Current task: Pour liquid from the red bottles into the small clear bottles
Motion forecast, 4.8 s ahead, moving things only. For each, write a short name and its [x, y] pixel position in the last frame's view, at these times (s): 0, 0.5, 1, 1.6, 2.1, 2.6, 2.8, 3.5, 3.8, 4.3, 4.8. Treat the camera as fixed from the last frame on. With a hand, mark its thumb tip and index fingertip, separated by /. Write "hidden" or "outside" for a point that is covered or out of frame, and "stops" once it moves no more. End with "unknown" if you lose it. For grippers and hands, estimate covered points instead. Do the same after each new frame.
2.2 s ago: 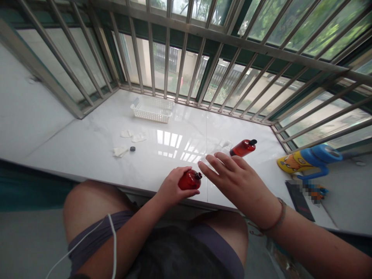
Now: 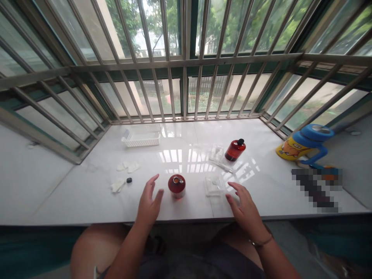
red bottle: [177, 185] [177, 185] [177, 185] [177, 185] [177, 184] [185, 189] [186, 188] [186, 189] [183, 190] [184, 190] [180, 188]
black screw cap: [129, 180] [129, 180] [132, 181] [176, 179] [176, 181] [184, 186] [183, 185] [184, 186] [183, 187] [182, 186] [179, 184]
left hand: [163, 189]/[157, 176] [132, 179]/[128, 178] [139, 177]/[138, 176] [177, 182]/[175, 183] [185, 189]/[178, 170] [190, 191]/[188, 178] [191, 190]/[188, 177] [193, 194]/[188, 176] [190, 189]/[186, 176] [189, 190]/[185, 179] [194, 197]/[179, 179]
right hand: [227, 196]/[228, 184] [233, 199]/[233, 191] [234, 202]/[234, 194] [229, 204]/[228, 197] [205, 202]/[200, 196] [185, 188]/[182, 182] [184, 187]/[185, 182] [193, 189]/[197, 188] [188, 190]/[184, 184] [198, 186]/[199, 188] [226, 169]/[227, 166]

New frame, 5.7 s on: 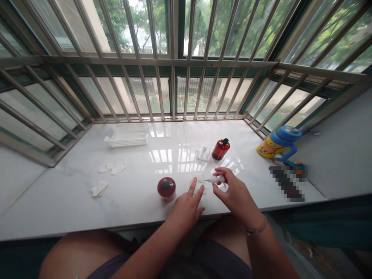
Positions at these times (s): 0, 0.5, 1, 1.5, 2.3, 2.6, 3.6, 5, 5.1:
red bottle: [166, 188] [166, 188] [166, 188] [166, 188] [166, 188] [166, 188] [166, 188] [236, 166] [237, 166]
small clear square bottle: [201, 187] [200, 186] [202, 186] [201, 186] [201, 185] [200, 186] [198, 166] [204, 167] [204, 167]
black screw cap: [165, 184] [165, 184] [165, 184] [165, 184] [165, 184] [165, 184] [165, 184] [239, 162] [239, 163]
white pump top with tube: [216, 180] [203, 179] [203, 181] [203, 181] [203, 182] [202, 180] [198, 161] [206, 163] [206, 163]
left hand: [200, 209]/[203, 187] [199, 209]/[203, 187] [199, 209]/[203, 187] [197, 208]/[203, 187] [197, 207]/[204, 187] [197, 208]/[203, 187] [157, 201]/[155, 191] [201, 154]/[201, 144] [204, 155]/[205, 144]
right hand: [215, 184]/[215, 170] [203, 182]/[205, 167] [213, 189]/[215, 171] [210, 190]/[213, 172] [209, 188]/[214, 173] [203, 183]/[208, 169] [193, 177]/[196, 165] [226, 166]/[241, 158] [227, 166]/[241, 158]

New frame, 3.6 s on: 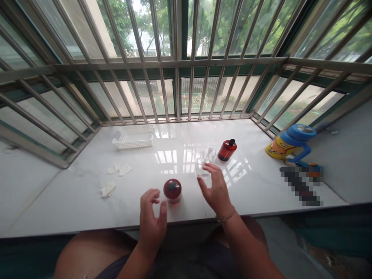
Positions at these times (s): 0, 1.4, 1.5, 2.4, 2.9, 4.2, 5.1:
red bottle: [173, 190] [243, 167] [244, 167] [238, 168] [238, 168] [238, 168] [228, 154]
red bottle: [227, 150] [227, 150] [227, 150] [222, 152] [179, 156] [172, 181] [172, 181]
small clear square bottle: [203, 167] [210, 168] [210, 168] [210, 168] hidden [202, 155] [202, 154]
small clear square bottle: [209, 154] [209, 154] [208, 153] [135, 178] [141, 178] [143, 173] [143, 173]
black screw cap: [171, 186] [246, 163] [246, 164] [247, 163] [247, 163] [247, 163] [233, 146]
black screw cap: [232, 142] [232, 142] [232, 142] [195, 147] [177, 149] [172, 177] [172, 177]
white pump top with tube: [203, 163] [211, 164] [211, 164] [211, 164] hidden [203, 150] [203, 149]
white pump top with tube: [210, 150] [210, 150] [210, 149] [131, 176] [136, 176] [141, 168] [141, 168]
left hand: [163, 203]/[161, 193] [206, 155]/[206, 145] [210, 155]/[210, 145] [140, 177]/[134, 171] [144, 176]/[139, 170] [206, 183]/[198, 171] [178, 229]/[172, 237]
right hand: [199, 179]/[201, 166] [233, 167]/[249, 159] [233, 167]/[248, 159] [219, 144]/[225, 138] [178, 160]/[174, 143] [208, 163]/[205, 151] [228, 164]/[231, 149]

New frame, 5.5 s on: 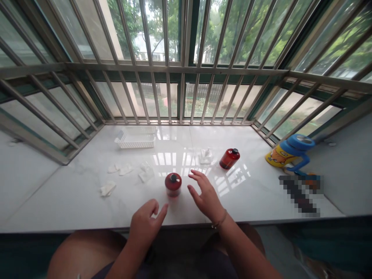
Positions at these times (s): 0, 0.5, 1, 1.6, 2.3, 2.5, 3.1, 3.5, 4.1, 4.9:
red bottle: [173, 184] [178, 186] [181, 195] stops
black screw cap: [173, 179] [177, 183] [181, 190] [181, 189] [182, 189] [181, 189] [194, 182] [196, 189] [201, 192] [218, 185]
left hand: [165, 205]/[157, 213] [181, 189]/[179, 177] [189, 199]/[184, 182] [190, 199]/[184, 183] [186, 195]/[183, 184] [189, 198]/[183, 184] stops
right hand: [192, 185]/[189, 175] [172, 186]/[174, 179] [203, 178]/[203, 171] [188, 191]/[193, 172] [180, 194]/[182, 179] [183, 194]/[183, 181] [191, 185]/[197, 176] [192, 192]/[198, 184] [196, 194]/[202, 194] [216, 181]/[219, 188]

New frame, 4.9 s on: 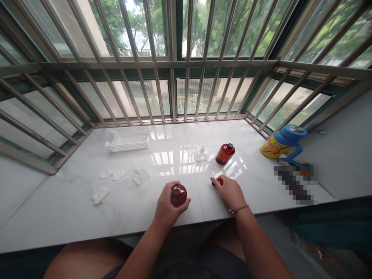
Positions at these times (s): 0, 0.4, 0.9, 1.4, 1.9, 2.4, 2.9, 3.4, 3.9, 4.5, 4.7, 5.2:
red bottle: [178, 194] [178, 194] [177, 195] [175, 193] [188, 187] stops
small clear square bottle: [140, 177] [140, 177] [140, 177] [152, 177] [162, 190] [161, 189] [162, 189] [162, 189] [163, 189] [164, 191] stops
black screw cap: [214, 182] [224, 170] stops
white pump top with tube: [138, 171] [138, 171] [138, 171] [148, 172] [160, 184] [158, 185] [160, 185] [160, 185] [161, 185] [162, 185] [162, 186] [156, 182]
right hand: [212, 178]/[217, 185] [228, 169]/[229, 173] [201, 198]/[198, 189] [166, 208]/[175, 179] [179, 194]/[188, 176] [181, 192]/[190, 175] stops

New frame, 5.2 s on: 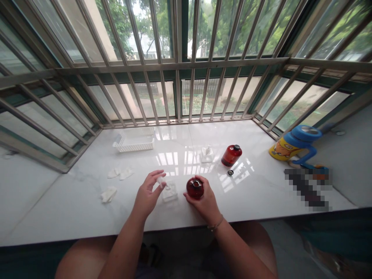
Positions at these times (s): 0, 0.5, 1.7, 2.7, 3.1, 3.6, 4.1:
small clear square bottle: [170, 193] [170, 193] [170, 193] [172, 195] [170, 200] [171, 210] [176, 213]
white pump top with tube: [162, 182] [158, 184] [126, 173] [123, 177] stops
left hand: [165, 183]/[165, 177] [162, 185]/[162, 179] [126, 174]/[129, 166] [179, 201]/[173, 185] [177, 207]/[168, 190] [177, 224]/[167, 194] [184, 226]/[171, 194]
right hand: [187, 193]/[196, 177] [187, 193]/[196, 177] [187, 193]/[196, 177] [186, 194]/[196, 177] [187, 198]/[197, 180] [197, 203]/[196, 182] [200, 195]/[193, 179]

